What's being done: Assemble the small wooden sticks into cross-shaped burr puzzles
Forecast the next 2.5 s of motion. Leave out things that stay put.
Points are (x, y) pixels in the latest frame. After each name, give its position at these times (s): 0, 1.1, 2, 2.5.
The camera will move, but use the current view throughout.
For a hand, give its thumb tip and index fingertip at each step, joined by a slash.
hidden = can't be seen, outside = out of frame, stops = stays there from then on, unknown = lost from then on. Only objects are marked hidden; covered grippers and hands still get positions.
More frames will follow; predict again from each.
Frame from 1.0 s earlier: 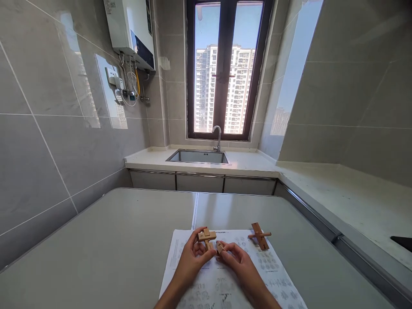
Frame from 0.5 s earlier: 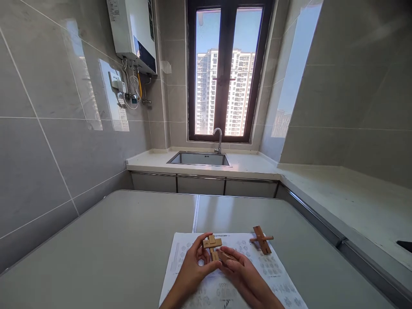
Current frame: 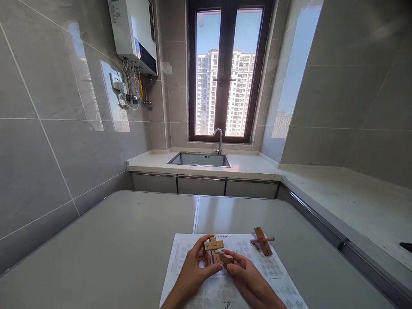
partly assembled wooden burr puzzle: (214, 248) (220, 264) (223, 261) (222, 257)
left hand: (222, 267)/(216, 237) (228, 291)/(226, 252) (228, 285)/(228, 250) (227, 275)/(225, 242)
right hand: (229, 268)/(222, 250) (229, 271)/(216, 261) (228, 261)/(236, 277) (230, 253)/(234, 277)

